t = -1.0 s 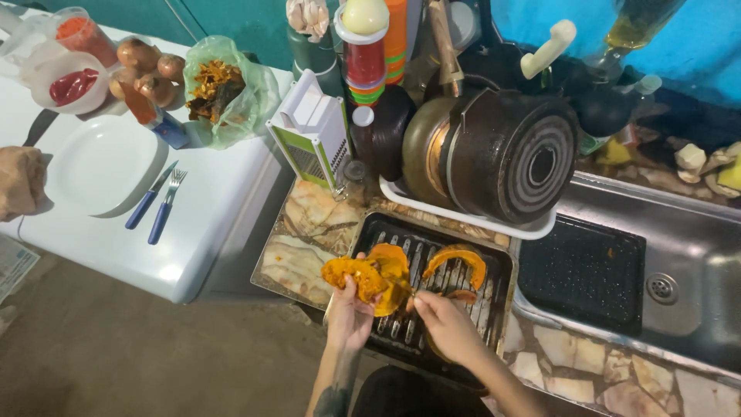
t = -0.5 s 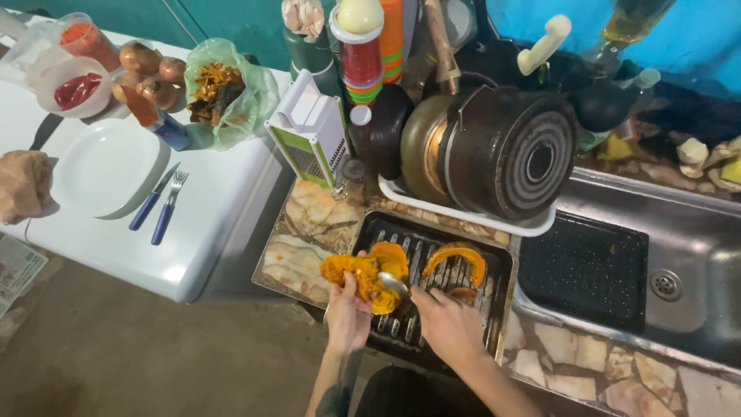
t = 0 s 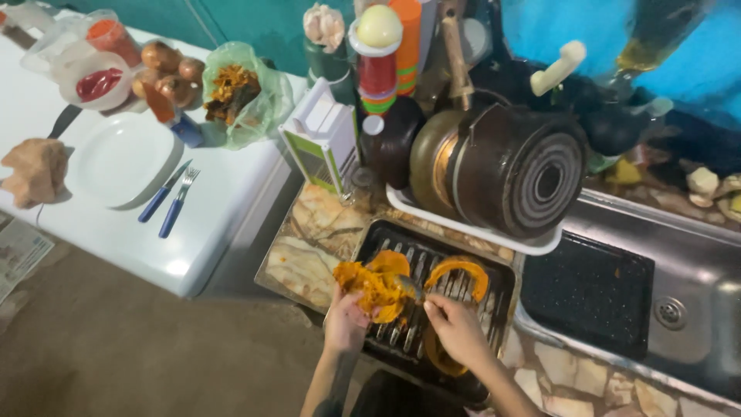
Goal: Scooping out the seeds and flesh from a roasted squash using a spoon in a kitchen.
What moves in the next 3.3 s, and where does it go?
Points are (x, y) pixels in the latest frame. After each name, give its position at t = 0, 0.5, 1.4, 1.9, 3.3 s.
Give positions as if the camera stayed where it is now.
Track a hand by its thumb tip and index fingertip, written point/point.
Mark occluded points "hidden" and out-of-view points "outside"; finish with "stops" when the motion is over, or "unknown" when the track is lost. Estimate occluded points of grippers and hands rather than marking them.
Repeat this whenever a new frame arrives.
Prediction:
roasted squash piece: (370, 290) (367, 296) (376, 303) (377, 308) (382, 294)
metal spoon: (413, 290) (383, 290) (393, 287) (399, 291) (408, 295)
left hand: (358, 292)/(350, 267) (357, 283)/(362, 270) (373, 289)/(381, 281) (373, 294)/(382, 279) (376, 285)/(383, 277)
right hand: (426, 304)/(425, 301) (390, 306)/(390, 305) (397, 303)/(398, 301) (405, 307)/(405, 308) (414, 306)/(416, 309)

